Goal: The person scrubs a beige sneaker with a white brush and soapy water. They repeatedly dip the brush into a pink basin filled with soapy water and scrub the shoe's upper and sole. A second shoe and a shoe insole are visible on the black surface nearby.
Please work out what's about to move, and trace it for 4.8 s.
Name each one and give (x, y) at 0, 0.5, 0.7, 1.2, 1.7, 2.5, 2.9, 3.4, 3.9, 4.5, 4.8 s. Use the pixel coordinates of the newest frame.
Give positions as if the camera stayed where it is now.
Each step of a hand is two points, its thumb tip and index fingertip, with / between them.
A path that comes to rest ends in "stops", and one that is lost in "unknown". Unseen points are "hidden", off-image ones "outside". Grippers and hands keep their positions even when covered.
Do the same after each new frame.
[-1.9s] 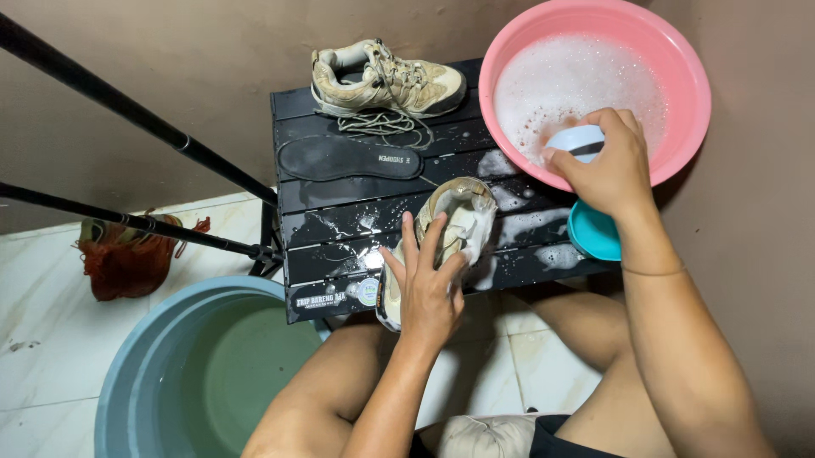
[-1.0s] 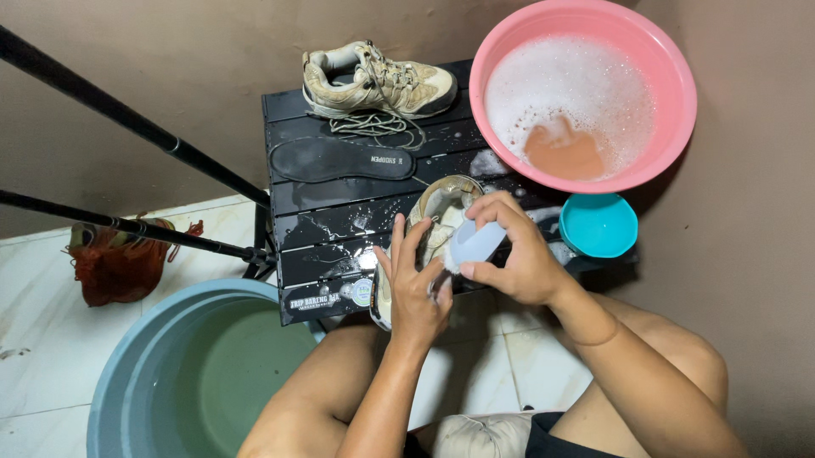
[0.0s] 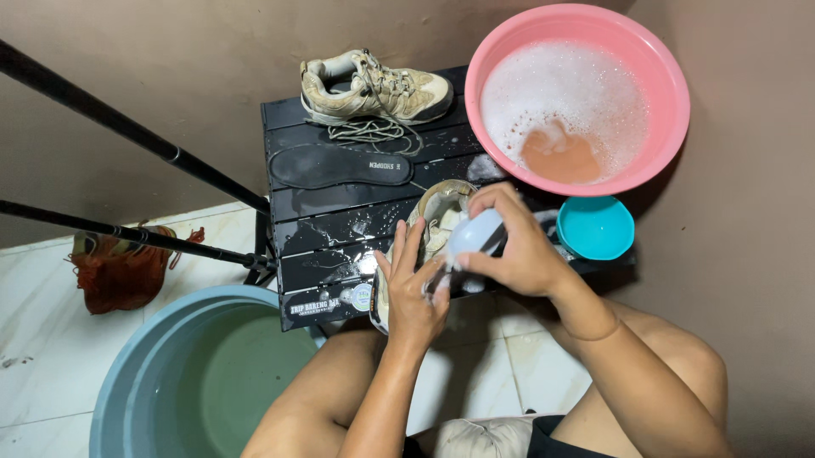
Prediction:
white scrub brush: (476, 237) (483, 238) (482, 228) (484, 227) (484, 225) (478, 228) (464, 257) (484, 243) (470, 257) (480, 233) (554, 157)
left hand: (440, 278)/(451, 261) (436, 292)/(452, 278) (451, 288)/(455, 276) (467, 286)/(425, 225) (460, 291)/(422, 220) (459, 288)/(419, 222) (455, 288)/(415, 218) (461, 272)/(427, 222) (440, 275)/(413, 218) (441, 271)/(421, 223) (441, 283)/(440, 257)
right hand: (456, 261)/(474, 219) (467, 261)/(481, 222) (461, 246)/(481, 212) (466, 244)/(486, 212) (468, 246)/(483, 212) (460, 243)/(473, 213) (451, 281)/(449, 245) (471, 262)/(493, 237) (456, 284)/(477, 253) (471, 248)/(488, 226) (532, 166)/(566, 147)

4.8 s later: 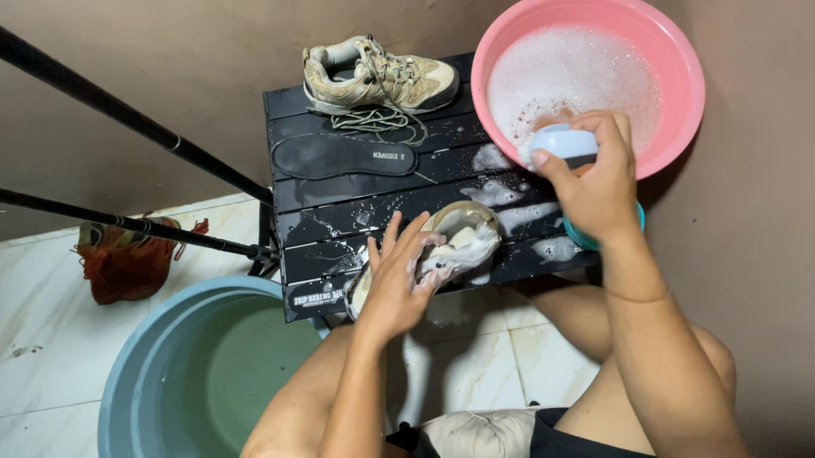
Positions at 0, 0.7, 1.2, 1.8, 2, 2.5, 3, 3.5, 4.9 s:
white scrub brush: (562, 146) (505, 237) (490, 251) (491, 240) (471, 271) (470, 270) (472, 258) (494, 234) (502, 230)
left hand: (444, 276)/(443, 248) (442, 289)/(442, 236) (461, 277)/(442, 235) (461, 270)/(443, 232) (452, 272)/(442, 232) (451, 272)/(439, 232) (445, 275)/(441, 230) (458, 275)/(439, 231) (456, 275)/(446, 229)
right hand: (538, 156)/(574, 136) (488, 267)/(503, 224) (473, 280)/(492, 243) (464, 265)/(481, 243) (457, 302)/(461, 280) (459, 298)/(461, 279) (451, 288)/(464, 265) (471, 255)/(498, 226) (474, 246)/(505, 230)

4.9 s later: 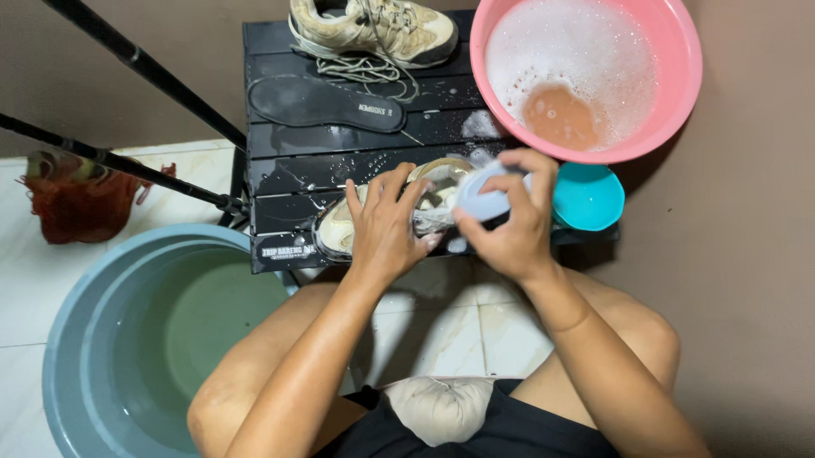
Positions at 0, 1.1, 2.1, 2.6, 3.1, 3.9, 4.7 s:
white scrub brush: (486, 195) (489, 202) (485, 216) (485, 206) (500, 194) (474, 205) (494, 193)
unlaced beige sneaker: (397, 210) (402, 206) (396, 230) (393, 230) stops
left hand: (434, 239)/(428, 190) (437, 235)/(431, 186) (432, 251)/(412, 199) (447, 236)/(416, 183) (445, 238)/(418, 185) (430, 247)/(448, 197) (431, 247)/(451, 208)
right hand: (456, 208)/(490, 195) (455, 217)/(490, 210) (462, 223)/(496, 206) (463, 216)/(500, 190) (485, 194)/(515, 177) (453, 219)/(487, 183) (488, 191)/(509, 171)

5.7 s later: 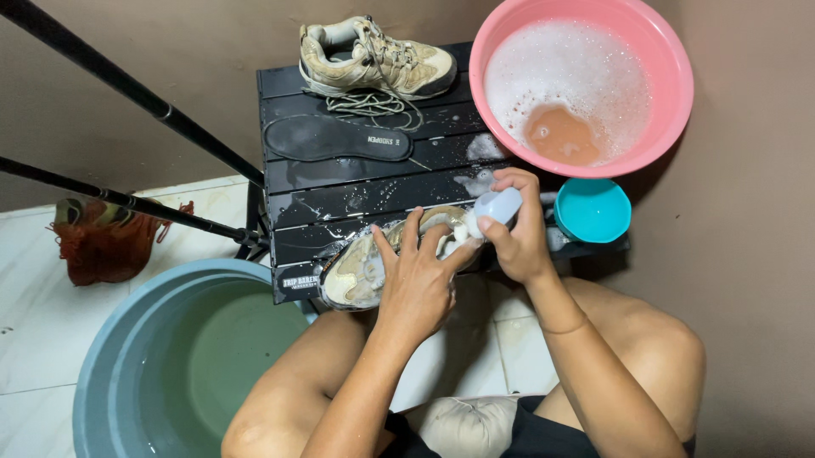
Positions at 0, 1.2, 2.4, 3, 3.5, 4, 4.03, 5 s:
white scrub brush: (493, 211) (489, 223) (489, 217) (477, 238) (484, 226) (490, 206) (488, 211) (499, 207)
right hand: (482, 220)/(500, 189) (475, 234)/(498, 202) (472, 225)/(500, 196) (461, 259)/(483, 216) (468, 241)/(491, 203) (481, 209)/(499, 184) (474, 224)/(494, 192) (493, 207)/(508, 189)

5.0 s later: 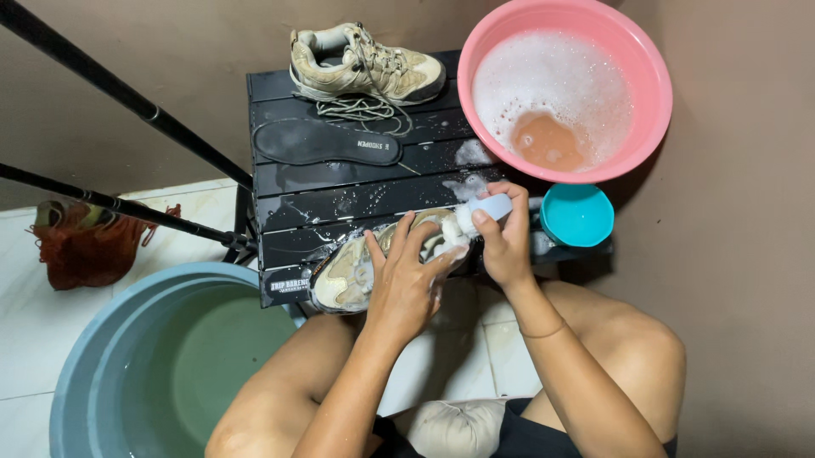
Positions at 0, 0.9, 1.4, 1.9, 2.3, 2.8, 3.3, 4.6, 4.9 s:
white scrub brush: (485, 211) (557, 135) (466, 248) (467, 250) (476, 234) (476, 237) (470, 242) (465, 250) (469, 226)
unlaced beige sneaker: (391, 260) (394, 259) (383, 259) (383, 251) (382, 249) (382, 248) (385, 243) (389, 232) (388, 231)
left hand: (437, 278)/(457, 259) (444, 279)/(445, 218) (430, 282)/(435, 216) (426, 280)/(436, 218) (447, 280)/(431, 215) (443, 274)/(433, 218) (439, 279)/(438, 220) stops
right hand: (479, 212)/(494, 193) (534, 152)/(565, 122) (450, 265)/(479, 242) (450, 280)/(480, 253) (454, 252)/(488, 237) (452, 257)/(485, 242) (450, 269)/(480, 249) (444, 286)/(469, 234) (451, 244)/(476, 207)

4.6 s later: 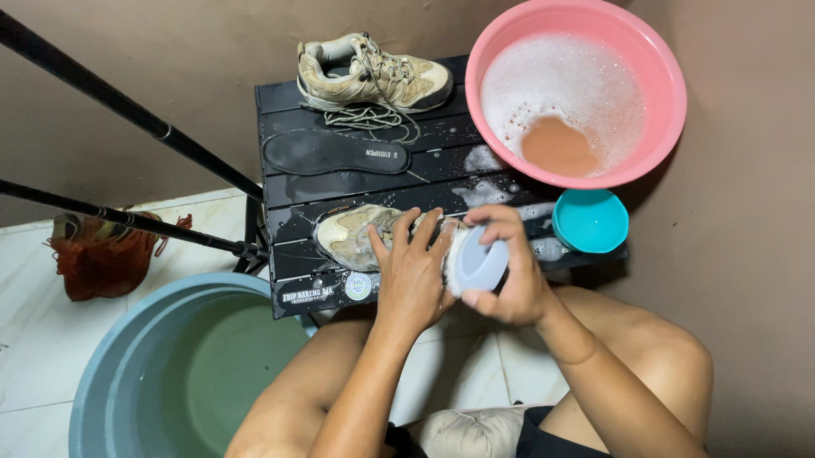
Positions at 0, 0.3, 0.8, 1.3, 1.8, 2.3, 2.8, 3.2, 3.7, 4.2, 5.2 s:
white scrub brush: (478, 260) (481, 235) (479, 250) (479, 260) (496, 248) (491, 241) (491, 232) (490, 242) (487, 247) (490, 233) (480, 263)
unlaced beige sneaker: (400, 242) (399, 240) (399, 240) (399, 240) (397, 260) (392, 261) (396, 264) stops
left hand: (452, 289)/(449, 229) (460, 281)/(451, 228) (457, 286)/(450, 229) (452, 288)/(449, 225) (456, 282)/(442, 223) (454, 278)/(429, 217) stops
right hand: (458, 296)/(481, 243) (463, 253)/(487, 215) (458, 275)/(481, 233) (464, 286)/(493, 251) (480, 267)/(507, 245) (483, 246)/(504, 237) (483, 239)/(504, 230) (474, 252)/(506, 239) (469, 267)/(498, 240) (476, 244)/(499, 232) (459, 286)/(491, 263)

